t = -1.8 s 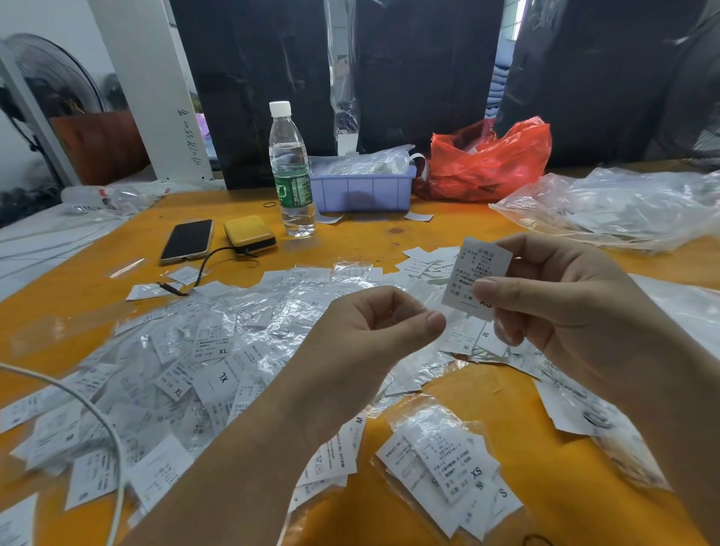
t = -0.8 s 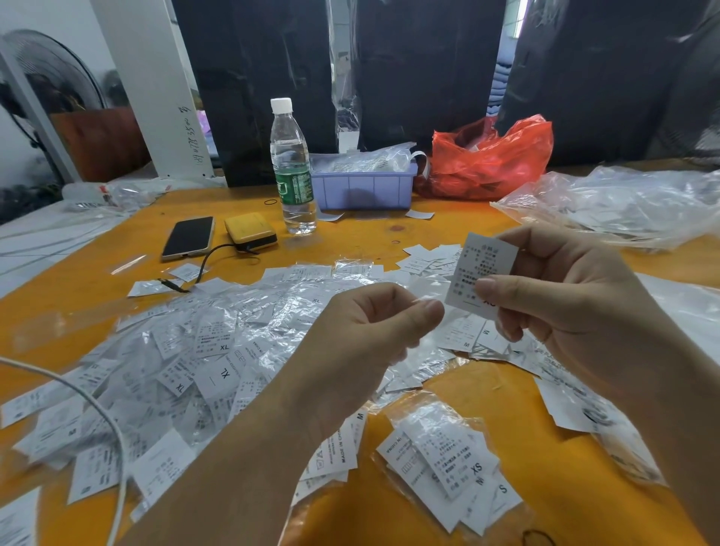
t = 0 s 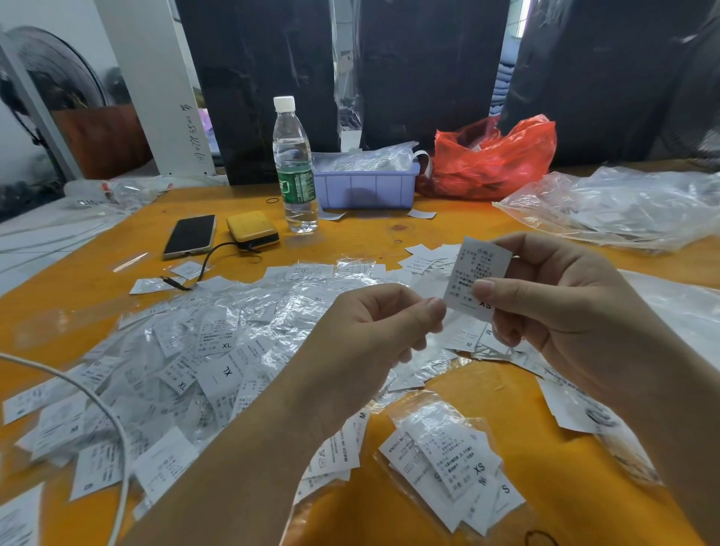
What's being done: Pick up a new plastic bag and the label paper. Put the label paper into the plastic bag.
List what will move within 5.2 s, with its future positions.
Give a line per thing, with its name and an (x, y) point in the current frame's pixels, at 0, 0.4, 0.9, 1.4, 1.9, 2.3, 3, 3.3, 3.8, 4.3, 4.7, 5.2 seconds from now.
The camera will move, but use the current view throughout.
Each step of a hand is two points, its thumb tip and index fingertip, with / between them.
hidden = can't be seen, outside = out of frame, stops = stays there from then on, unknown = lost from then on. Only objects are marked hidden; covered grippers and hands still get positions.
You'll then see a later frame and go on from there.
white XS label paper: (478, 278) (469, 285) (469, 282) (462, 281) (480, 264) (463, 274) (474, 272) (466, 279) (462, 285) (475, 276) (467, 267) (466, 269)
small clear plastic bag: (424, 339) (432, 338) (427, 339) (431, 340) (434, 342) (432, 335) (432, 333) (434, 333) (429, 331) stops
left hand: (446, 301)/(448, 335) (445, 303)/(454, 327) (437, 303)/(439, 330) (436, 303)/(449, 327) (453, 314)/(445, 337) (441, 300)/(446, 323) (442, 304)/(434, 323) (437, 300)/(442, 318) (423, 291)/(440, 312) (429, 295)/(440, 316) (429, 295)/(431, 312) (441, 300)/(446, 307)
right hand: (486, 301)/(472, 269) (475, 308)/(443, 298) (469, 293)/(467, 278) (465, 299)/(456, 270) (470, 274)/(487, 266) (464, 292)/(455, 263) (467, 288)/(464, 275) (463, 301)/(456, 275) (441, 316)/(427, 307) (444, 318)/(445, 304) (451, 302)/(441, 290) (453, 298)/(445, 298)

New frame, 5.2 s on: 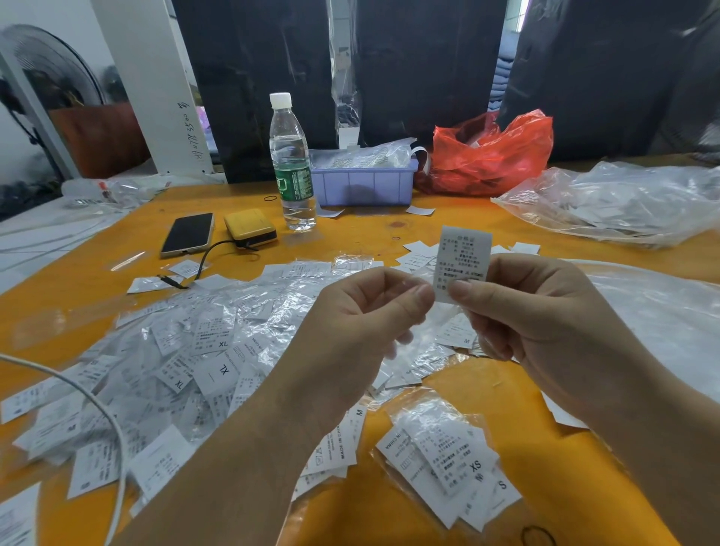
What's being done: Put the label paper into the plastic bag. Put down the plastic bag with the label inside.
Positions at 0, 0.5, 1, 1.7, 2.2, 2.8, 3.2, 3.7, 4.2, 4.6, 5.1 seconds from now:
white XS label paper: (461, 265) (462, 263) (452, 274) (437, 288) (411, 324) (451, 469) (453, 520) (452, 472) (453, 435) stops
small clear plastic bag: (428, 323) (433, 324) (429, 324) (431, 313) (411, 328) (448, 458) (453, 507) (449, 461) (448, 426) stops
white M label paper: hidden hidden hidden hidden hidden hidden hidden hidden hidden (458, 331) (436, 308)
left hand: (436, 297)/(441, 304) (440, 299)/(446, 306) (438, 298)/(441, 307) (443, 311)/(449, 312) (440, 296)/(438, 317) (434, 313)/(420, 348) (504, 477)/(452, 417) (452, 414)/(431, 388) (425, 351)/(428, 360) (415, 336)/(420, 322) (419, 315)/(437, 330)
right hand: (448, 294)/(440, 294) (455, 289)/(439, 294) (434, 303)/(432, 312) (471, 281)/(455, 277) (438, 306)/(428, 308) (439, 400)/(430, 400) (449, 341)/(442, 340) (450, 336)/(434, 321) (465, 327)/(442, 323) (468, 316)/(443, 304) (462, 296)/(443, 304)

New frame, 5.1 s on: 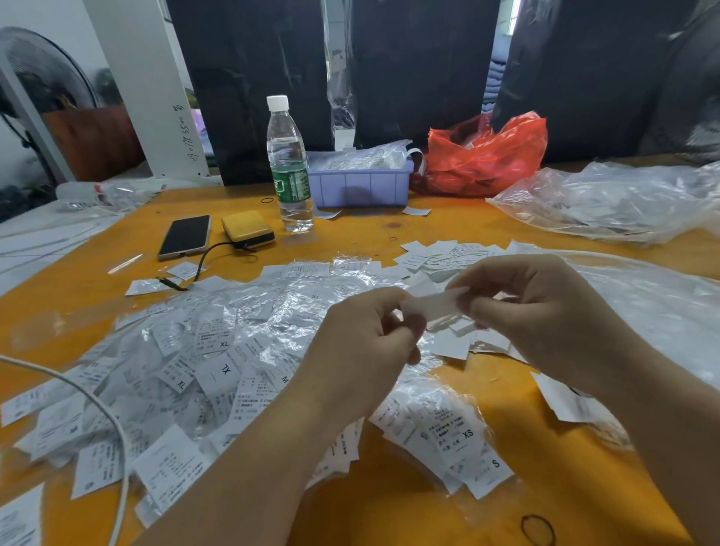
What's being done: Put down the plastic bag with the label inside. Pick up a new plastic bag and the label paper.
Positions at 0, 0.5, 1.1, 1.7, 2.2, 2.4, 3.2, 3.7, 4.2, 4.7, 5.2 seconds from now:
white M label paper: (434, 305) (440, 328) (453, 337) (446, 334) (448, 341) (449, 341) (448, 345) (448, 347) (454, 371) (412, 350) (396, 333)
small clear plastic bag: hidden hidden hidden hidden hidden hidden hidden (498, 284) (460, 304) (421, 304) (412, 296)
large clear printed plastic bag: (636, 331) (644, 337) (645, 347) (645, 340) (653, 343) (656, 343) (647, 325) (633, 370) (618, 333) stops
left hand: (417, 312)/(436, 327) (409, 312)/(439, 286) (449, 316)/(459, 294) (445, 320)/(453, 287) (447, 328)/(458, 296) (446, 330)/(458, 298) (446, 337)/(461, 303) (453, 329)/(460, 307) (464, 311)/(468, 332) (416, 297)/(423, 323) (414, 288)/(421, 295)
right hand: (460, 294)/(441, 301) (553, 295)/(526, 280) (565, 333)/(531, 317) (563, 330)/(534, 295) (565, 338)/(528, 308) (569, 327)/(539, 295) (569, 316)/(535, 273) (519, 293)/(481, 252) (466, 311)/(462, 268) (428, 323)/(424, 324) (417, 323)/(414, 345)

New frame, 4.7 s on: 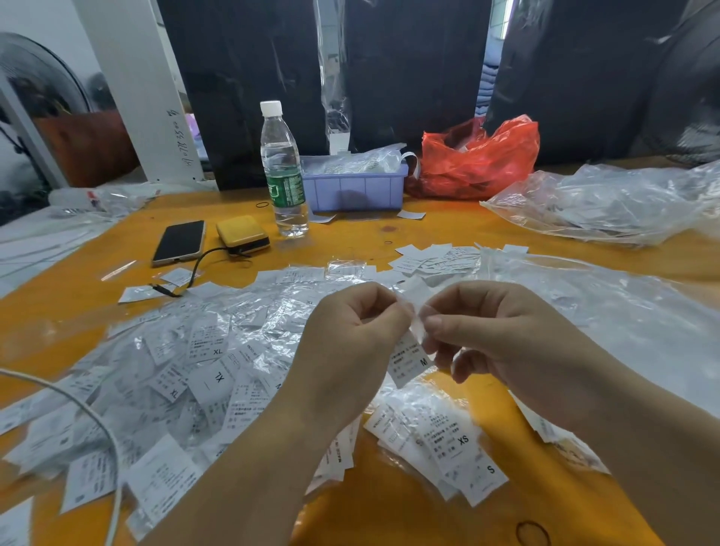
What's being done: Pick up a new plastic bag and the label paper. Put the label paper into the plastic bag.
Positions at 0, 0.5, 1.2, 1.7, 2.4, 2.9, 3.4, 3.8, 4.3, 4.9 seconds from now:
white M label paper: (406, 356) (390, 340) (399, 341) (410, 311) (431, 282) (421, 296) (421, 294) (437, 281) (433, 291) (441, 276)
small clear plastic bag: (415, 310) (406, 302) (394, 295) (367, 283) (379, 306) (385, 314) (389, 314) (397, 302) (403, 326) (411, 339)
left hand: (410, 303)/(417, 329) (407, 294)/(415, 301) (397, 286)/(406, 302) (354, 274)/(357, 270) (378, 276)/(370, 290) (384, 293)/(395, 283) (390, 279)/(397, 291) (386, 305)/(395, 305) (404, 298)/(414, 304) (407, 306)/(413, 319)
right hand: (422, 329)/(419, 329) (411, 329)/(408, 351) (395, 357)/(401, 367) (413, 342)/(407, 344) (426, 319)/(400, 307) (424, 310)/(395, 318) (420, 326)/(397, 313) (433, 309)/(411, 294) (428, 319)/(418, 320) (444, 286)/(419, 291)

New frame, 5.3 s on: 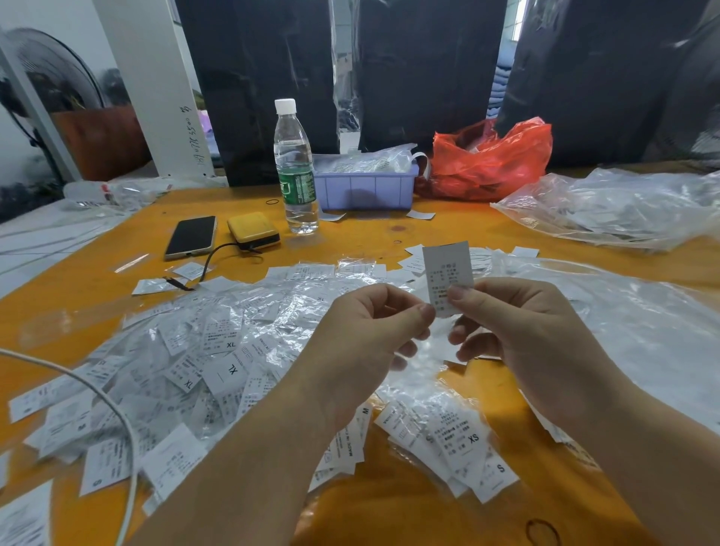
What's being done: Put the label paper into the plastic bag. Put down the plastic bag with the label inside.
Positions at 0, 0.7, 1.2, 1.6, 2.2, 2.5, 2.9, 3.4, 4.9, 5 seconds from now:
white M label paper: (449, 278) (445, 293) (445, 305) (426, 331) (442, 342) (433, 367) (442, 401) (453, 423) (452, 415) (452, 415)
small clear plastic bag: (428, 340) (433, 337) (435, 332) (425, 331) (443, 337) (433, 364) (441, 393) (454, 417) stops
left hand: (434, 305)/(431, 318) (439, 305)/(443, 316) (438, 300)/(446, 318) (435, 295)/(443, 317) (414, 287)/(427, 309) (438, 322)/(433, 333) (427, 344)/(427, 332) (468, 407)/(441, 364) (451, 342)/(436, 348) (456, 321)/(445, 338)
right hand: (453, 294)/(428, 291) (456, 296)/(448, 309) (460, 292)/(456, 300) (442, 294)/(442, 311) (462, 309)/(452, 313) (448, 349)/(440, 333) (459, 358)/(445, 371) (457, 345)/(437, 336) (454, 329)/(434, 303) (442, 335)/(419, 294)

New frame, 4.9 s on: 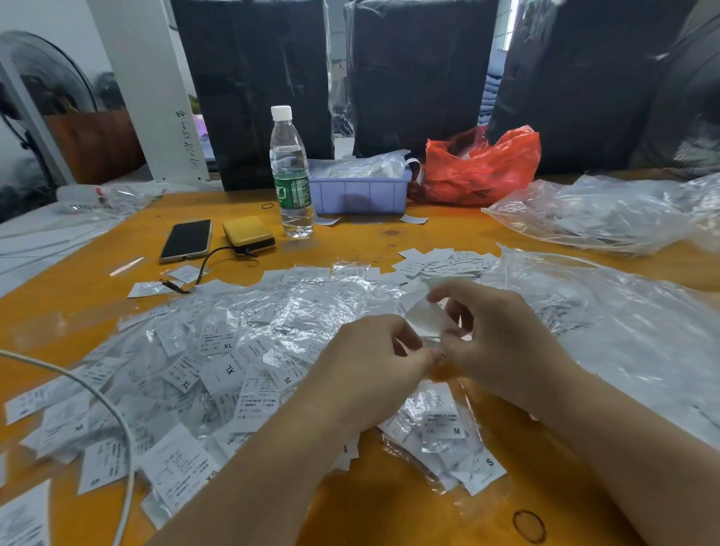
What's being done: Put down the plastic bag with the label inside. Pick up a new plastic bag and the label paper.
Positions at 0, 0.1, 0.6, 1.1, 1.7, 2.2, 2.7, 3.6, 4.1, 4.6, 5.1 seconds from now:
white XS label paper: (430, 319) (422, 317) (394, 321) (417, 325) (441, 338) (442, 339) (435, 333) (415, 338) hidden hidden hidden
small clear plastic bag: hidden hidden hidden hidden hidden hidden hidden (445, 329) (454, 315) (461, 316) (434, 321)
large clear printed plastic bag: (619, 337) (619, 337) (619, 337) (621, 340) (638, 356) (633, 355) (627, 354) (634, 354) stops
left hand: (443, 342)/(428, 348) (447, 321)/(436, 338) (394, 309)/(414, 311) (424, 307)/(440, 325) (445, 320)/(465, 335) (449, 323)/(463, 343) (444, 318)/(464, 333) (415, 305)/(440, 321) (477, 327)/(456, 307) (470, 326)/(456, 306) (419, 306)/(411, 331)
right hand: (445, 330)/(426, 305) (433, 336)/(411, 296) (432, 328)/(416, 317) (518, 312)/(498, 315) (526, 339)/(532, 317) (545, 337)/(533, 320) (539, 334)/(512, 301) (459, 316)/(456, 269) (473, 297)/(463, 252) (496, 306)/(459, 248) (464, 303)/(456, 272)

